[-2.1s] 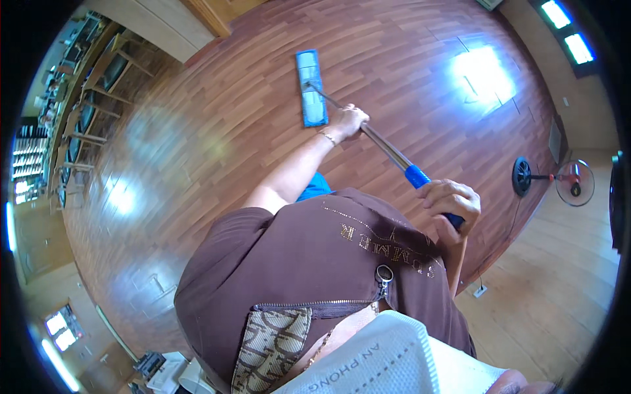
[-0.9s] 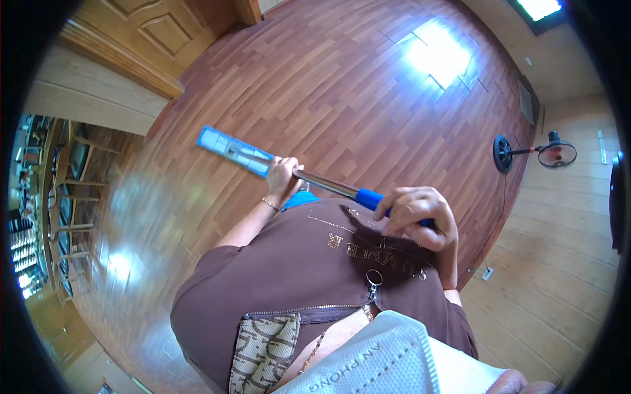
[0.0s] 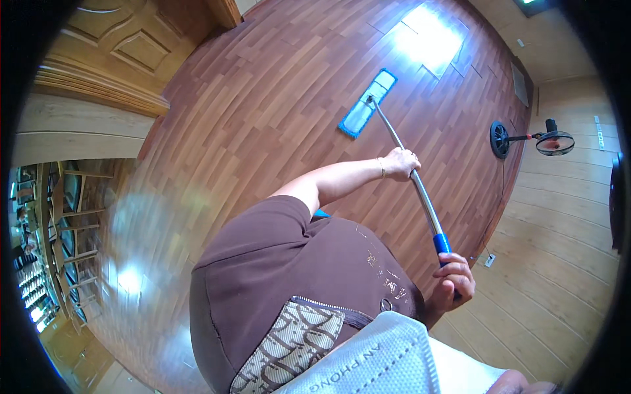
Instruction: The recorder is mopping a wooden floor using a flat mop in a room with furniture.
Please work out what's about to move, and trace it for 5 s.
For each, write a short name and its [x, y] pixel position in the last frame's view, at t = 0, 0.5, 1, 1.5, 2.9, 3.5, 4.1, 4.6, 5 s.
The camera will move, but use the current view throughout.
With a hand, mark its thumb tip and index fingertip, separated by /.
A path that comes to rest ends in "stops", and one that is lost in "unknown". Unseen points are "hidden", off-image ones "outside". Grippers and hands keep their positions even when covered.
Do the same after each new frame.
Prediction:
blue flat mop with metal handle: [414, 175] [357, 110] [268, 106] [207, 169] [394, 174] [448, 272] [422, 286] [319, 310] [273, 326]
left hand: [406, 174]/[410, 172] [358, 107]/[359, 105] [281, 102]/[276, 103] [221, 159]/[215, 164] [384, 164]/[380, 161] [432, 254]/[431, 250] [416, 259]/[405, 254] [322, 265]/[310, 269] [273, 287]/[267, 294]
right hand: [440, 285]/[440, 274] [388, 173]/[397, 167] [309, 146]/[303, 142] [248, 199]/[238, 199] [427, 277]/[423, 273] [459, 368]/[460, 349] [460, 383]/[462, 359] [378, 393]/[376, 375] [329, 383]/[328, 377]

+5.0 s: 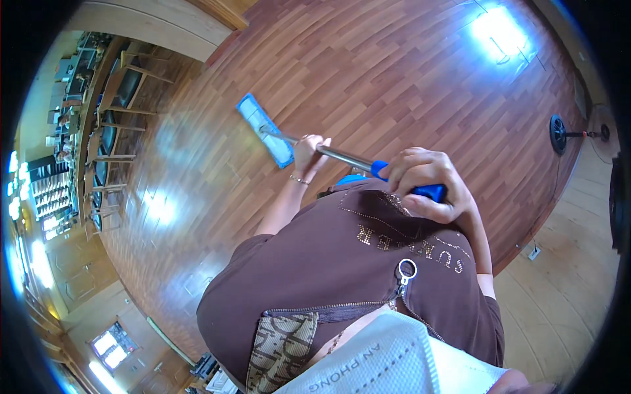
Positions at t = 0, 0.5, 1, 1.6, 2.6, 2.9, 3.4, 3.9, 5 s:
blue flat mop with metal handle: [324, 150] [368, 180] [473, 221] [492, 195] [483, 154] [509, 159] [512, 211] [491, 236] [520, 199]
left hand: [330, 141]/[321, 151] [365, 160]/[351, 167] [454, 196]/[444, 189] [446, 178]/[460, 171] [492, 224]/[488, 221] [512, 219]/[513, 213] [519, 286]/[514, 269] [470, 327]/[544, 303] [521, 242]/[525, 239]
right hand: [406, 204]/[404, 196] [454, 256]/[452, 247] [476, 369]/[483, 363] [450, 316]/[454, 298] [447, 142]/[449, 141] [482, 141]/[486, 141] [480, 176]/[482, 176] [454, 185]/[456, 196] [496, 177]/[497, 172]

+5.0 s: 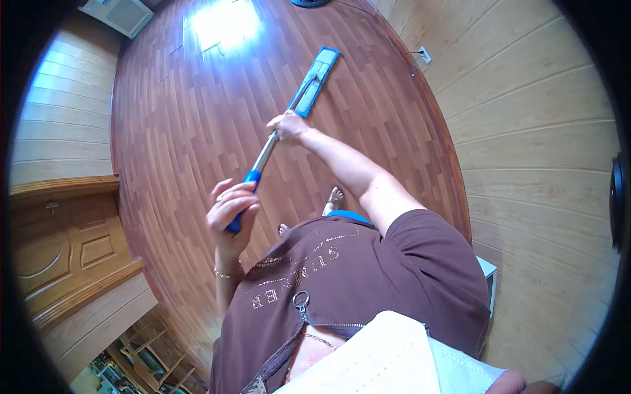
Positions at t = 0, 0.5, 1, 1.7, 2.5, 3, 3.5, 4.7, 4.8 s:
blue flat mop with metal handle: [273, 139] [316, 121] [328, 156] [339, 235] [395, 328] [371, 364] [317, 360] [279, 383] [280, 387]
left hand: [259, 208]/[253, 205] [305, 190]/[301, 183] [298, 230]/[293, 222] [282, 306]/[278, 299] [348, 389]/[351, 382] outside outside outside outside
right hand: [274, 140]/[269, 137] [309, 121]/[315, 119] [322, 147]/[328, 147] [335, 210]/[341, 214] [385, 294]/[387, 299] [355, 327]/[361, 331] [293, 325]/[302, 320] [268, 348]/[274, 343] [270, 356]/[276, 352]

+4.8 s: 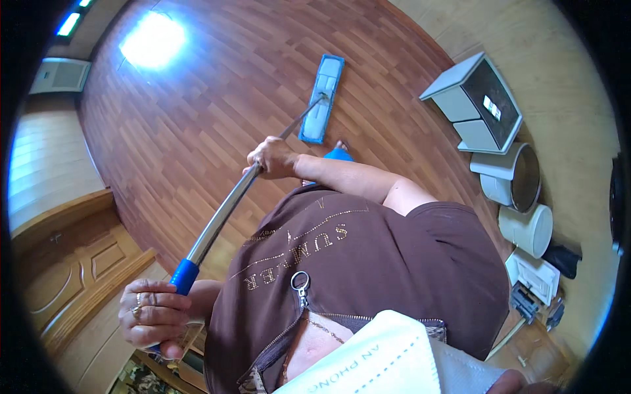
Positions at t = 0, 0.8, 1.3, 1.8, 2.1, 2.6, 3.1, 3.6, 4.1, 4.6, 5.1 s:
blue flat mop with metal handle: [254, 171] [400, 229] [452, 266] [464, 279] [454, 289] [429, 297] [361, 316] [422, 349] [435, 288] [435, 252] [391, 233]
left hand: [190, 354]/[176, 327] outside/[334, 371] [427, 383]/[433, 364] [454, 335]/[456, 325] [452, 326]/[453, 323] [403, 378]/[399, 377] outside [433, 352]/[438, 346] [432, 255]/[424, 242] [421, 216]/[416, 213] [376, 191]/[367, 198]
right hand: [250, 173]/[259, 168] [361, 206]/[370, 208] [415, 235]/[418, 238] [442, 251]/[443, 257] [435, 263]/[435, 268] [404, 259]/[408, 264] [328, 263]/[335, 260] [452, 362]/[457, 321] outside/[510, 378] [527, 337]/[525, 321] [517, 277]/[504, 258]

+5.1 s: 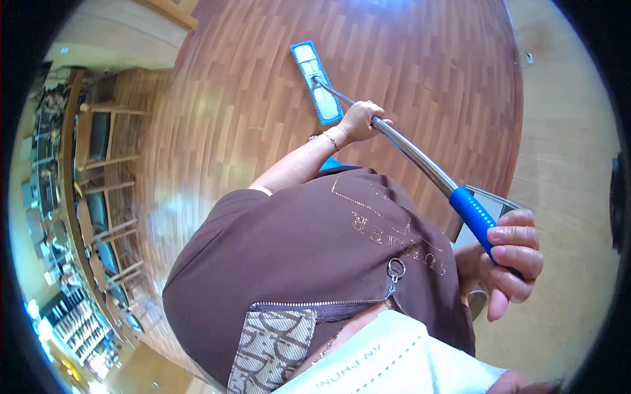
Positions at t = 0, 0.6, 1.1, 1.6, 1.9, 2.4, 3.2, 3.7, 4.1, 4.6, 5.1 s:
blue flat mop with metal handle: [380, 124] [298, 137] [268, 189] [256, 180] [209, 150] [183, 79] [300, 43] [356, 76] [348, 62] [350, 58] [373, 96]
left hand: [390, 125]/[376, 123] [300, 133]/[292, 143] [275, 186]/[273, 195] [265, 183]/[262, 189] [235, 156]/[229, 157] [205, 90]/[204, 89] [322, 79]/[324, 79] [366, 109]/[368, 107] [363, 88]/[364, 85] [355, 67]/[357, 65] [356, 83]/[356, 83]
right hand: [489, 327]/[496, 272] [415, 188]/[394, 152] [291, 154]/[271, 148] [322, 132]/[292, 144] [214, 134]/[245, 119] [165, 59]/[195, 61] [410, 131]/[390, 87] [267, 317]/[350, 272] [351, 194]/[382, 158] [382, 127]/[392, 123] [416, 166]/[422, 157]

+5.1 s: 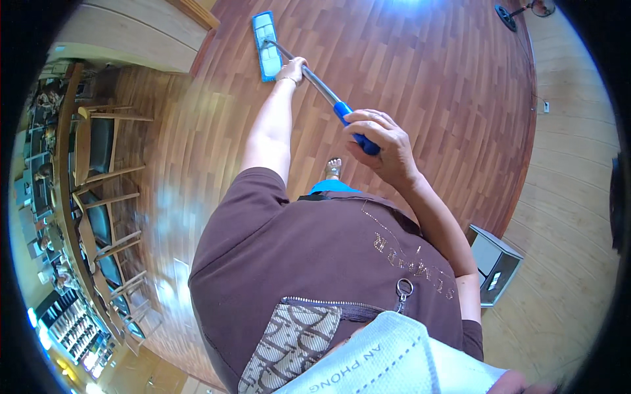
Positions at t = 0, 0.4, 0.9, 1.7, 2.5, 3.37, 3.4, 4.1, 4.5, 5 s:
blue flat mop with metal handle: [307, 73] [267, 77] [232, 123] [81, 104] hidden outside outside hidden outside outside
left hand: [303, 68]/[304, 69] [273, 76]/[271, 75] [247, 120]/[242, 127] [217, 121]/[213, 116] [467, 264]/[471, 257] outside outside unknown
right hand: [347, 145]/[353, 131] [314, 114]/[310, 104] [306, 124]/[301, 119] unknown

